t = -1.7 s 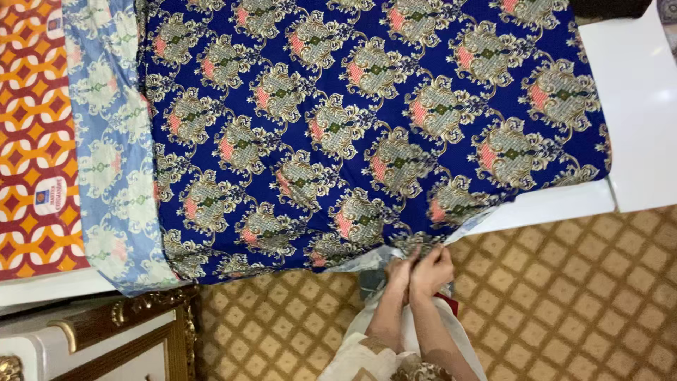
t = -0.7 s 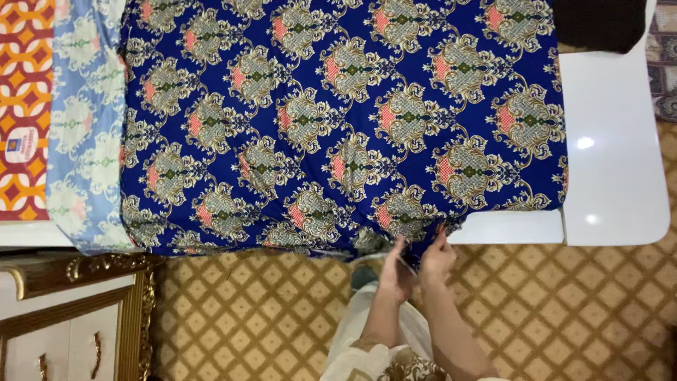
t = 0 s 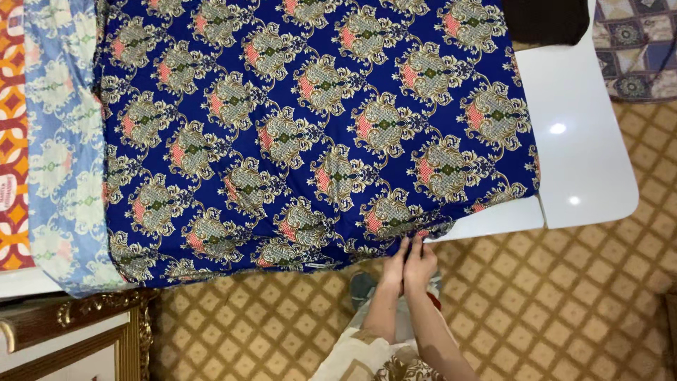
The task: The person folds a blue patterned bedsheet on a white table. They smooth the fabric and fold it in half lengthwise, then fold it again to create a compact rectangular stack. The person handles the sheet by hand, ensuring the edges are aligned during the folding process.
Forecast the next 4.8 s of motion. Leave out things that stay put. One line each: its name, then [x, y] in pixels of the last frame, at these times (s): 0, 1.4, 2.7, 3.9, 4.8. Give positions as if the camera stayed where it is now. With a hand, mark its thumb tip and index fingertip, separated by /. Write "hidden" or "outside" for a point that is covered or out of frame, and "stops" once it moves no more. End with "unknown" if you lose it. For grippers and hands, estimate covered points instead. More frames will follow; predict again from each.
blue patterned bedsheet: [296, 127] [309, 121] [321, 131] [335, 115] [331, 120]
left hand: [408, 240]/[412, 245] [444, 231]/[451, 237] [490, 230]/[476, 223] [490, 212]/[485, 225] [503, 218]/[503, 217]
right hand: [418, 237]/[414, 244] [478, 231]/[473, 234] [474, 218]/[460, 216] [531, 219]/[512, 228] [553, 206]/[537, 206]

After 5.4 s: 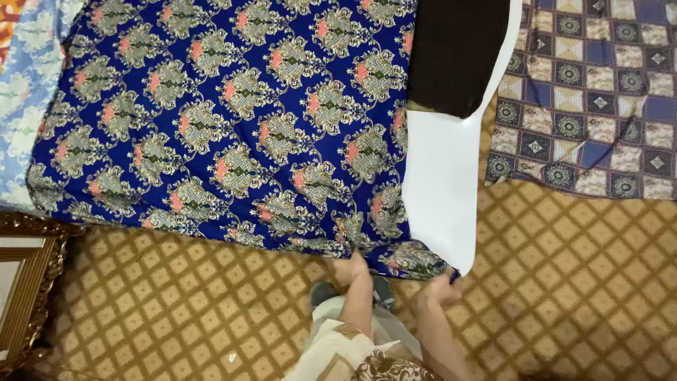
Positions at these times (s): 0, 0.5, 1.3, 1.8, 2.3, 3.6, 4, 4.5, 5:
blue patterned bedsheet: [222, 111] [215, 88] [239, 104] [271, 97] [280, 90] [281, 66] [284, 68] [288, 72] [269, 56]
left hand: [359, 251]/[341, 263] [388, 239]/[399, 241] [404, 236]/[390, 234] [411, 223]/[415, 221] [398, 233]/[412, 232] [421, 207]/[409, 205] [436, 206]/[431, 201] [414, 235]/[381, 252] [406, 208]/[381, 203]
right hand: [450, 266]/[450, 265] [406, 245]/[406, 229] [401, 229]/[398, 228] [424, 220]/[421, 231] [406, 206]/[404, 211] [409, 178]/[407, 187] [409, 173]/[406, 183] [393, 199]/[388, 197] [395, 187]/[380, 186]

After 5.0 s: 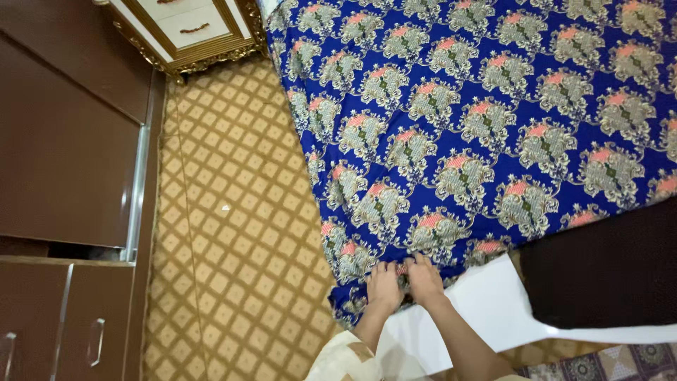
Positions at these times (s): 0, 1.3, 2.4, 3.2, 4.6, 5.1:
blue patterned bedsheet: [465, 101] [445, 117] [450, 156] [485, 124] [541, 111] [539, 118]
left hand: [399, 291]/[392, 266] [384, 281]/[377, 259] [430, 305]/[426, 283] [464, 306]/[471, 286] [548, 298]/[539, 264] [521, 286]/[516, 276]
right hand: [414, 273]/[409, 258] [424, 263]/[406, 244] [433, 283]/[434, 284] [474, 282]/[463, 290] [519, 269]/[512, 269] [516, 278]/[512, 276]

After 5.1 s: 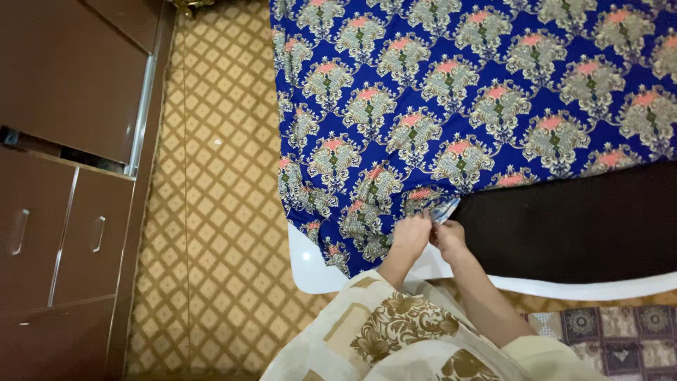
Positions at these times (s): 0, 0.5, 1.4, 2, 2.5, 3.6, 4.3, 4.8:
blue patterned bedsheet: [471, 74] [481, 76] [487, 74] [493, 73] [506, 69] [539, 60] [551, 57] [566, 59]
left hand: [422, 224]/[422, 217] [437, 205]/[438, 204] [441, 199]/[434, 202] [446, 201]/[447, 189] [443, 196]/[443, 195] [517, 220]/[520, 195] [509, 210]/[506, 209] [573, 213]/[576, 190]
right hand: [430, 222]/[428, 221] [454, 213]/[448, 198] [463, 206]/[463, 210] [448, 196]/[452, 205] [468, 222]/[467, 218] [526, 201]/[522, 210] [537, 224]/[538, 217] [585, 202]/[580, 205]

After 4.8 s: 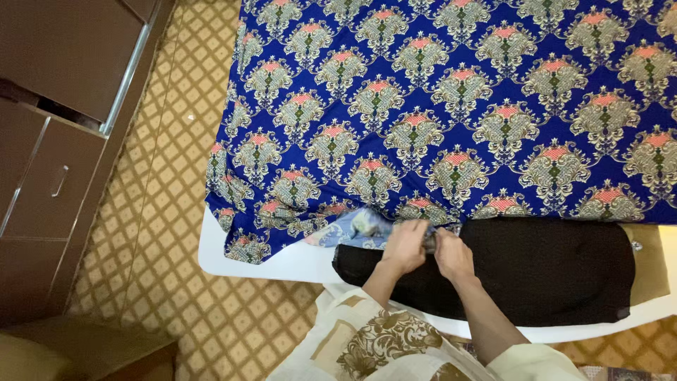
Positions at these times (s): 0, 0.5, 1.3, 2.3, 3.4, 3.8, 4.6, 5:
blue patterned bedsheet: [439, 101] [456, 99] [472, 106] [514, 106] [527, 103] [533, 101] [554, 114] [567, 117]
left hand: [418, 245]/[425, 225] [434, 255]/[447, 226] [421, 253]/[422, 251] [500, 281]/[510, 250] [474, 266]/[478, 260] [529, 276]/[531, 250] [550, 267]/[548, 264] [554, 276]/[557, 276]
right hand: [440, 238]/[438, 240] [441, 238]/[441, 237] [428, 268]/[429, 257] [499, 267]/[500, 267] [534, 272]/[526, 267] [551, 274]/[542, 269] [559, 279]/[553, 268] [590, 289]/[577, 269]

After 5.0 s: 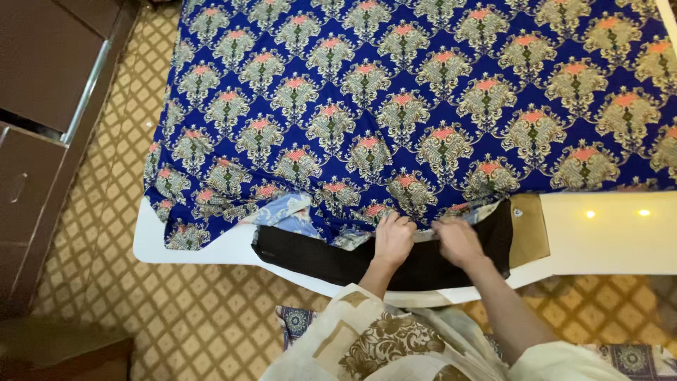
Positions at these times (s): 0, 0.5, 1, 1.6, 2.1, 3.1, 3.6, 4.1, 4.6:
blue patterned bedsheet: [407, 95] [423, 90] [454, 93] [455, 89] [458, 84] [507, 81] [503, 82] [496, 84] [490, 83]
left hand: [408, 233]/[410, 233] [452, 247]/[450, 224] [491, 231]/[493, 219] [484, 231]/[485, 227] [481, 227]/[482, 221] [557, 204]/[557, 189] [579, 217]/[581, 196] [554, 213]/[561, 212] [600, 232]/[605, 185]
right hand: [445, 244]/[435, 228] [497, 232]/[485, 225] [499, 230]/[496, 228] [486, 233]/[485, 230] [545, 230]/[534, 225] [575, 197]/[565, 190] [570, 213]/[567, 207] [574, 222]/[571, 210] [623, 212]/[606, 203]

